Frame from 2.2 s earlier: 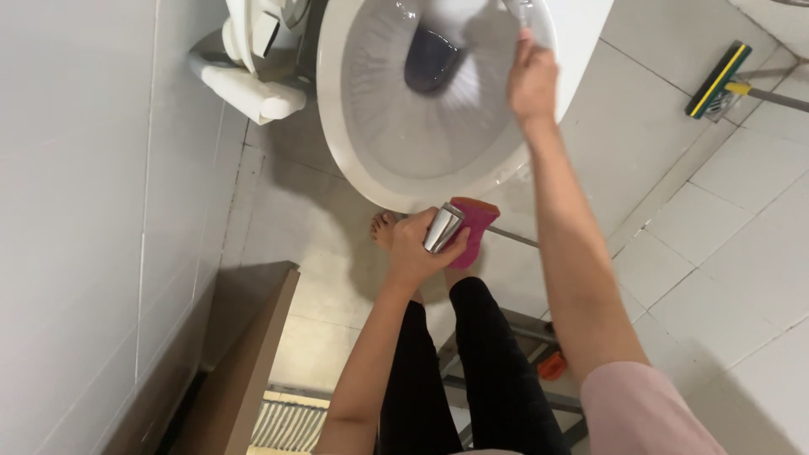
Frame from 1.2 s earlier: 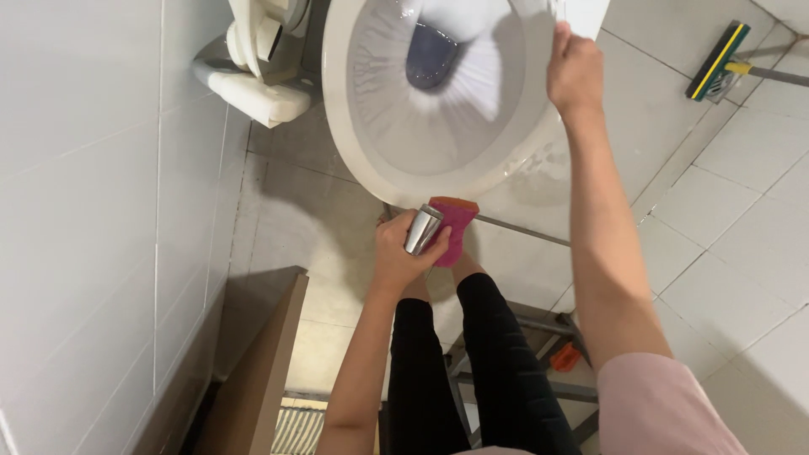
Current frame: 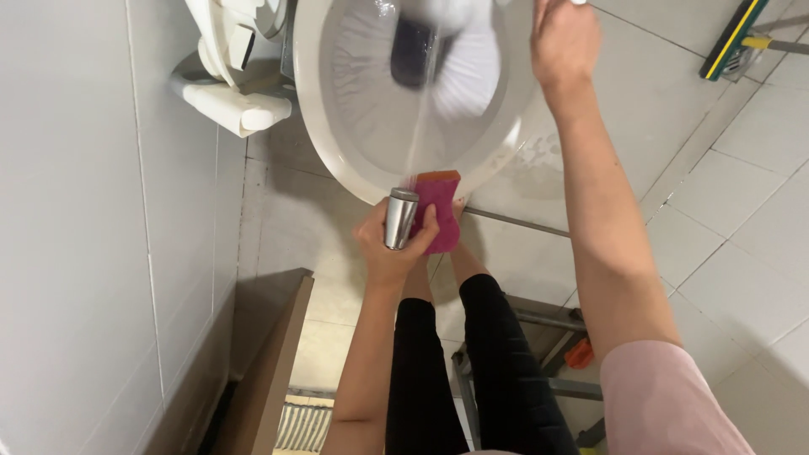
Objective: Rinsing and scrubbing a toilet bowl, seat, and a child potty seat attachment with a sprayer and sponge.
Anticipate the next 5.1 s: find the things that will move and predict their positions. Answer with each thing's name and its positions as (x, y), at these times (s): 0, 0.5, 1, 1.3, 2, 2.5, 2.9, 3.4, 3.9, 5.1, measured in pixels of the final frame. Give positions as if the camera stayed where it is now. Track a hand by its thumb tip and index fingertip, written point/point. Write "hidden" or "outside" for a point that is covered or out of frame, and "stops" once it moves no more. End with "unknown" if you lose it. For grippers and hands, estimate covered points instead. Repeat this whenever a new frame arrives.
chrome bidet sprayer: (399, 219) (394, 219) (426, 223) (446, 219) (478, 208) (449, 203) (395, 217) (295, 192) (217, 190) (216, 207)
pink and orange sponge: (436, 210) (430, 210) (459, 221) (479, 220) (510, 209) (488, 201) (432, 203) (333, 176) (259, 185) (259, 206)
blue and clear toothbrush: (541, 24) (554, 26) (567, 29) (561, 22) (536, 17) (519, 13) outside outside outside (296, 60)
left hand: (434, 208)/(412, 211) (428, 210)/(404, 214) (453, 220)/(432, 217) (474, 220)/(455, 212) (508, 207)/(489, 203) (483, 198)/(464, 202) (430, 206)/(410, 208) (328, 178)/(311, 181) (257, 184)/(235, 180) (255, 203)/(235, 198)
right hand: outside/(552, 15) outside/(595, 7) (568, 44)/(573, 74) (570, 21)/(557, 69) (536, 13)/(529, 63) (526, 30)/(520, 67) outside outside outside (320, 85)/(345, 100)

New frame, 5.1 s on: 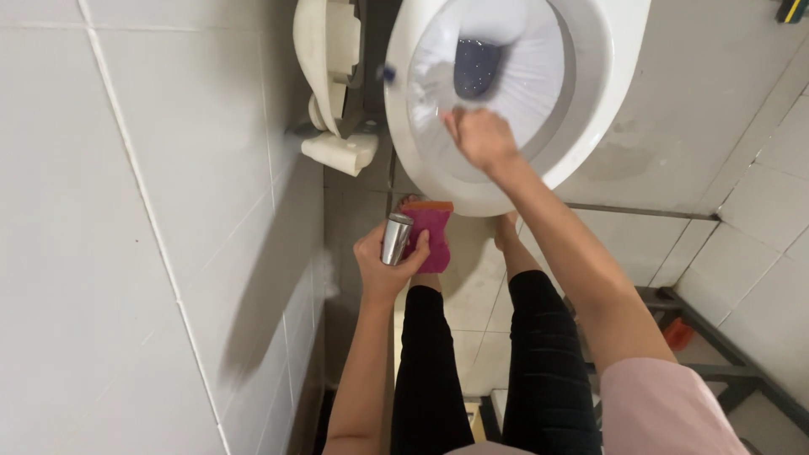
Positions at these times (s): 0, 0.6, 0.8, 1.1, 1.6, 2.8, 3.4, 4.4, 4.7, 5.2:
chrome bidet sprayer: (396, 239) (480, 266) (525, 271) (548, 255) (567, 238) (527, 187) (449, 276) (538, 280) (542, 268) (562, 261)
pink and orange sponge: (430, 234) (509, 272) (550, 281) (571, 266) (586, 253) (566, 194) (507, 246) (578, 275) (579, 277) (598, 277)
blue and clear toothbrush: (418, 99) (503, 230) (551, 235) (572, 206) (589, 176) (553, 40) (589, 97) (590, 109) (642, 39) (660, 94)
left hand: (427, 232)/(408, 229) (505, 267)/(487, 260) (545, 277)/(525, 268) (570, 260)/(551, 252) (586, 243)/(566, 235) (564, 182)/(544, 190) (500, 242)/(475, 263) (574, 273)/(548, 269) (574, 264)/(548, 263) (598, 262)/(576, 248)
right hand: (443, 117)/(462, 124) (521, 242)/(533, 240) (568, 248)/(581, 254) (589, 224)/(596, 234) (599, 202)/(605, 212) (579, 61)/(593, 77) (604, 133)/(604, 148) (610, 145)/(617, 160) (661, 83)/(680, 104) (690, 137)/(714, 129)

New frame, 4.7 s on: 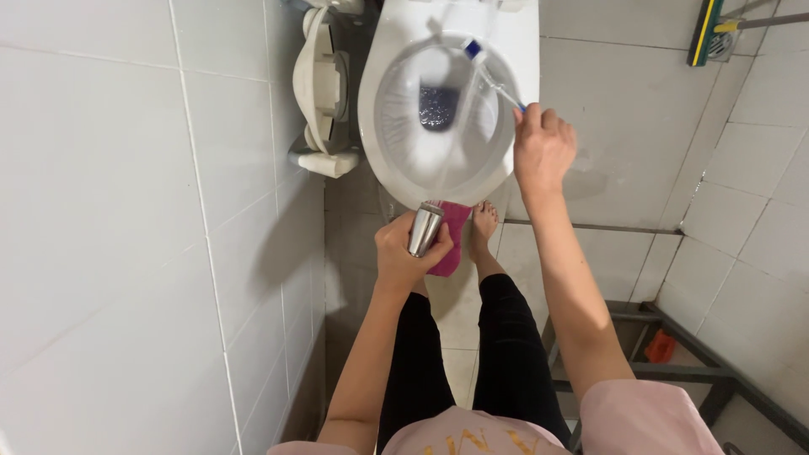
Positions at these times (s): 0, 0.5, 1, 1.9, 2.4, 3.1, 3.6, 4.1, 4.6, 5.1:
chrome bidet sprayer: (425, 230) (440, 225) (458, 231) (431, 169) (468, 175) (520, 183) (510, 225) (459, 225) (459, 170) (468, 138)
pink and orange sponge: (450, 235) (465, 236) (478, 244) (440, 194) (476, 196) (528, 200) (528, 234) (497, 207) (492, 83) (472, 130)
blue and clear toothbrush: (498, 86) (515, 119) (571, 241) outside outside outside hidden hidden hidden hidden
left hand: (445, 226)/(429, 226) (463, 225)/(449, 217) (479, 235)/(466, 226) (453, 184)/(438, 173) unknown
right hand: (515, 112)/(530, 124) (540, 145)/(553, 139) (572, 256)/(572, 261) outside outside outside (561, 321)/(584, 301) (493, 215)/(506, 196) (483, 101)/(498, 79) (471, 120)/(471, 117)

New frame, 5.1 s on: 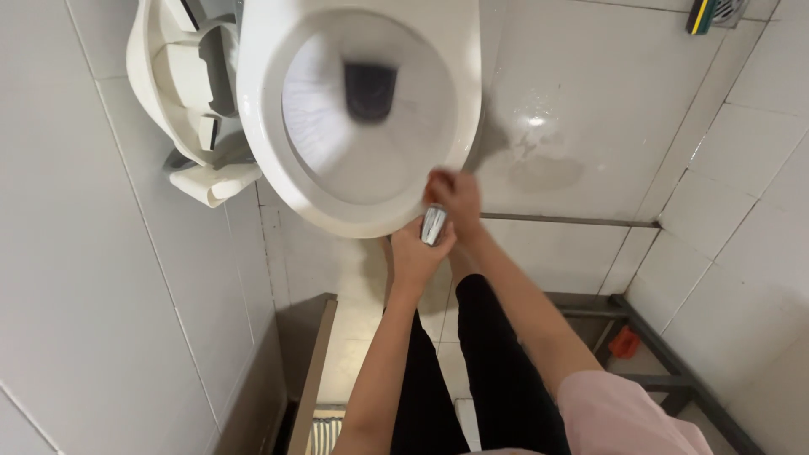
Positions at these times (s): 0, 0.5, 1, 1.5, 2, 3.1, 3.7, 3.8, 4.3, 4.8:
chrome bidet sprayer: (432, 226) (443, 182) (421, 170) (369, 213) (313, 278) (365, 331) (439, 290) (449, 280) (470, 233) (493, 237)
pink and orange sponge: (439, 187) (470, 97) (470, 28) outside (265, 114) (417, 254) (455, 202) (470, 184) (491, 56) (551, 90)
left hand: (453, 224)/(438, 229) (465, 180)/(449, 193) (449, 165)/(436, 187) (395, 202)/(388, 224) (331, 258)/(332, 279) (380, 331)/(368, 329) (453, 289)/(433, 301) (465, 279)/(444, 291) (492, 234)/(473, 242) (516, 240)/(499, 243)
right hand: (437, 173)/(438, 167) (462, 107)/(495, 72) (457, 36)/(449, 14) (360, 21)/outside (278, 132)/(246, 114) (412, 269)/(409, 253) (452, 215)/(462, 193) (457, 191)/(483, 168) (484, 71)/(503, 30) (546, 75)/(544, 83)

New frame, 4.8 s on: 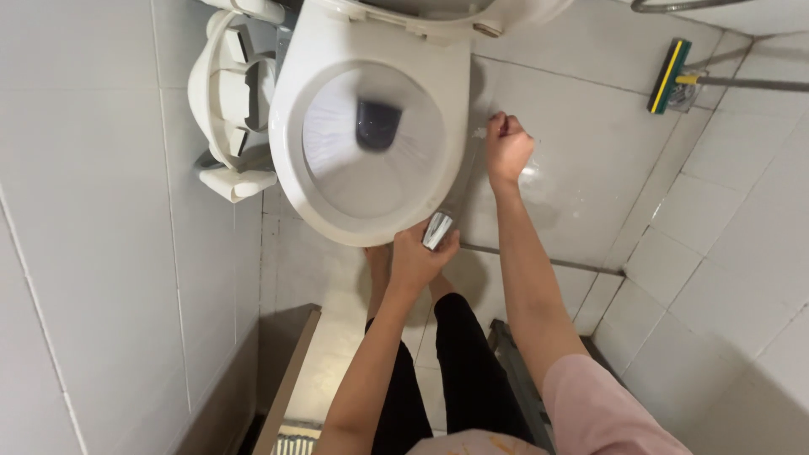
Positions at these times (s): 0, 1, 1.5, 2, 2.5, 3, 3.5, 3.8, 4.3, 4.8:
chrome bidet sprayer: (437, 230) (348, 278) (289, 340) (262, 349) (237, 344) (244, 339) (309, 322) (314, 280) (275, 247) (227, 265)
pink and orange sponge: (502, 125) outside outside (397, 210) (337, 300) (343, 264) (382, 265) (394, 191) (328, 72) (246, 118)
white toilet seat ring: (436, 15) (436, 15) outside (331, 92) (297, 159) (325, 153) (311, 158) stops
left hand: (455, 234)/(443, 237) (370, 275)/(357, 284) (315, 316)/(305, 327) (289, 338)/(273, 338) (253, 337)/(245, 334) (257, 337)/(248, 329) (318, 326)/(304, 315) (328, 283)/(314, 284) (294, 241)/(287, 252) (243, 253)/(239, 273)
right hand: (498, 113)/(497, 119) outside outside unknown

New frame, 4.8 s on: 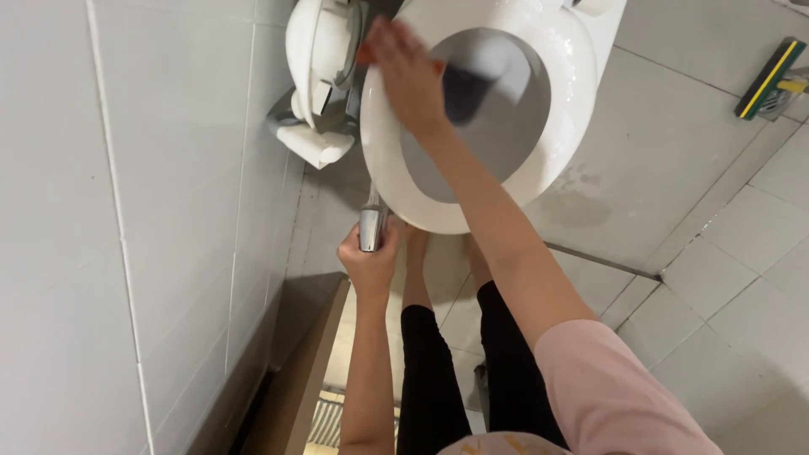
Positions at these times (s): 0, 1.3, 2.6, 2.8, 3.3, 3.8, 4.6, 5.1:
chrome bidet sprayer: (372, 229) (403, 305) (368, 312) (357, 327) (395, 408) (370, 372) (371, 332) (391, 302)
pink and orange sponge: (394, 57) hidden (481, 272) (484, 277) (485, 279) (491, 282) (501, 262) (503, 272)
left hand: (392, 218)/(382, 238) (426, 303)/(414, 301) (406, 304)/(391, 314) (392, 306)/(375, 318) (429, 385)/(399, 378) (413, 347)/(393, 352) (413, 323)/(394, 325) (418, 296)/(398, 305)

